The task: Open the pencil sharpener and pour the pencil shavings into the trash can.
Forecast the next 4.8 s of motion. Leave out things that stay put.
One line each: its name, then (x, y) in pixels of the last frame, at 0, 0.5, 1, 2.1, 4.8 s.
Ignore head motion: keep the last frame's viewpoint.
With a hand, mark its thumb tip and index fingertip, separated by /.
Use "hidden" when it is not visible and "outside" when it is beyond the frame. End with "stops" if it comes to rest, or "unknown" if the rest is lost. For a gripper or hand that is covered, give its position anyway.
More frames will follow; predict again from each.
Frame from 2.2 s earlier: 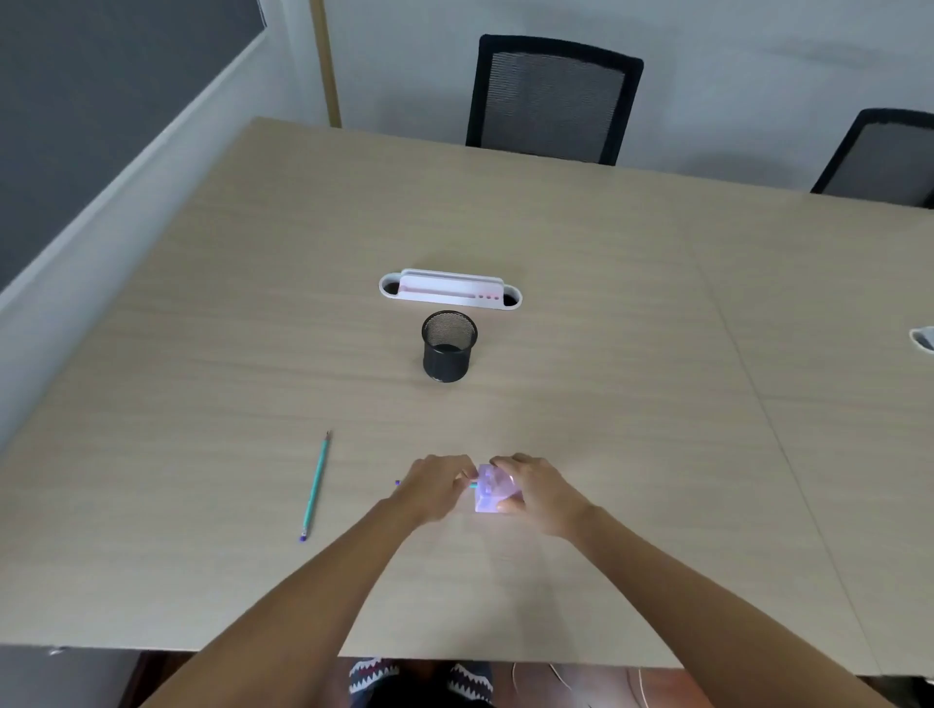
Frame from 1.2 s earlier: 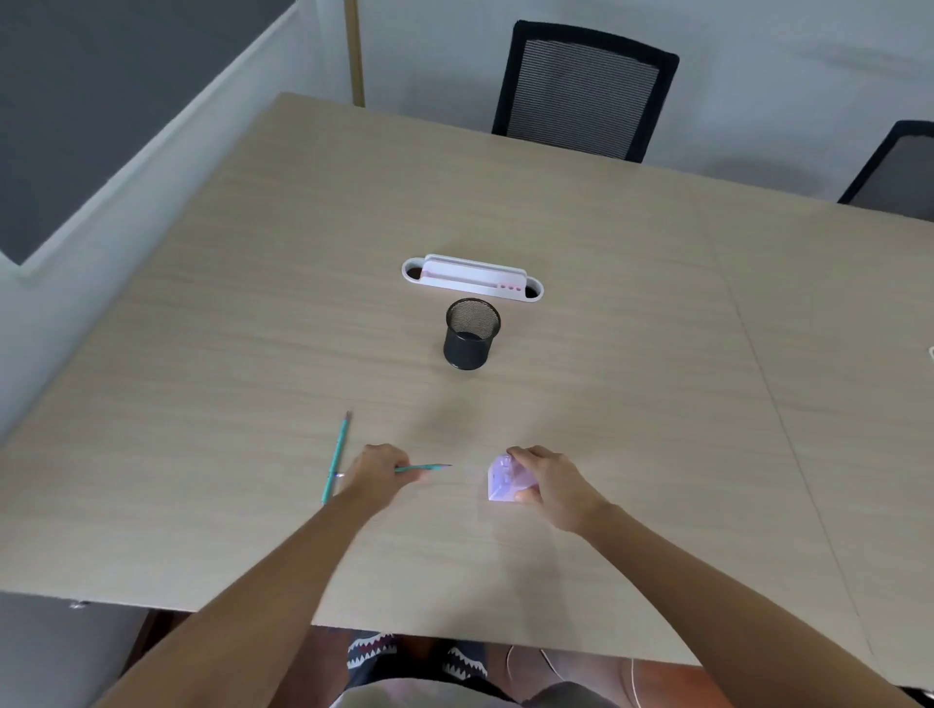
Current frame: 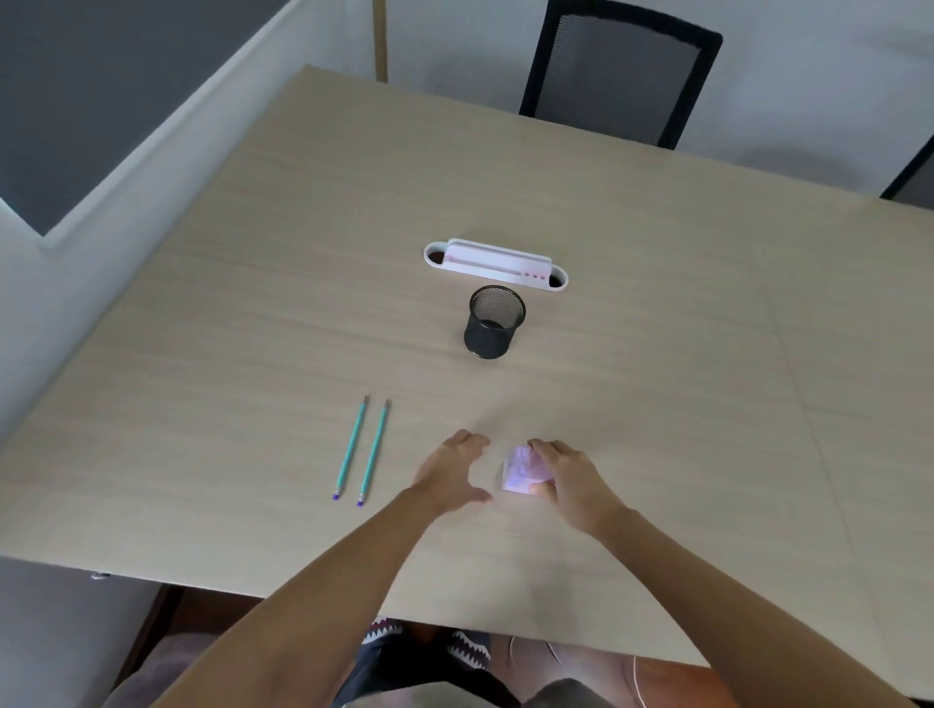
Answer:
pink shavings drawer: hidden (500, 468) (468, 463) outside outside
left hand: (491, 502)/(486, 445) (502, 493)/(502, 461) (457, 489)/(458, 453) outside outside
right hand: (539, 482)/(532, 445) (541, 482)/(533, 446) (540, 484)/(532, 447) (135, 597)/(118, 544) unknown

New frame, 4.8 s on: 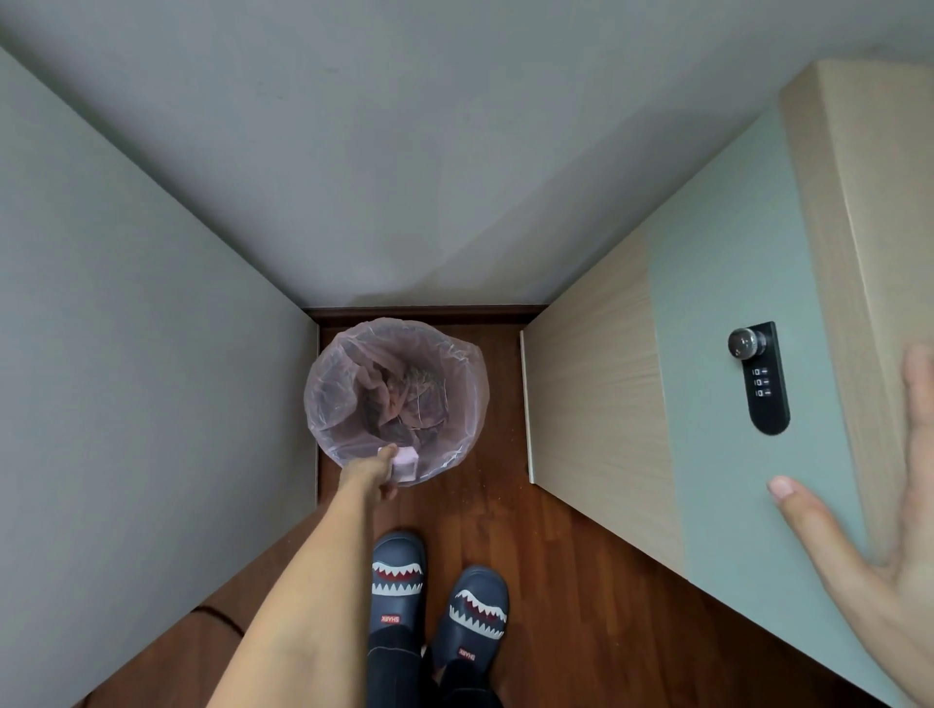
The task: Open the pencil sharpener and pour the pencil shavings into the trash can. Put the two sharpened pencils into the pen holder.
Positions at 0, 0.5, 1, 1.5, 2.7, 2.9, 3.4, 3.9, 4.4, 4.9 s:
pink shavings drawer: (404, 464) (408, 401) (671, 349) hidden outside outside hidden hidden hidden hidden
left hand: (394, 444)/(387, 470) (412, 411)/(395, 411) (657, 450)/(622, 334) unknown

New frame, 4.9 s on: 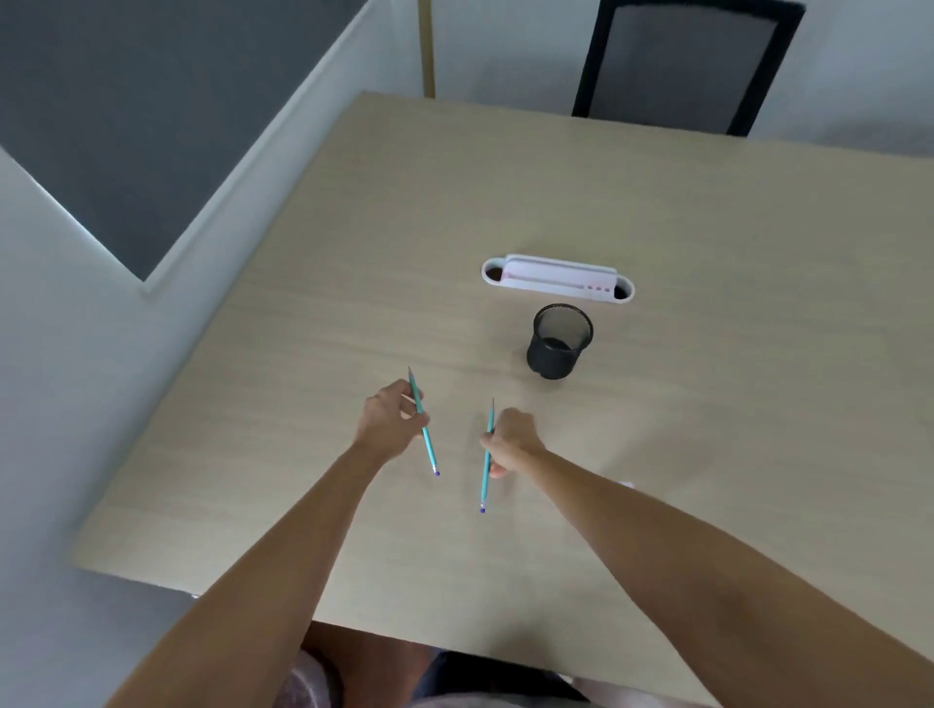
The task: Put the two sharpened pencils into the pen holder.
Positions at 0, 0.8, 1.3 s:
teal pencil: (423, 422) (551, 321) (562, 321)
teal pencil: (487, 455) (586, 324) (583, 326)
left hand: (420, 417)/(418, 404) (554, 307)/(543, 307) (556, 309)/(543, 306)
right hand: (488, 438)/(491, 441) (605, 309)/(600, 317) (594, 317)/(595, 322)

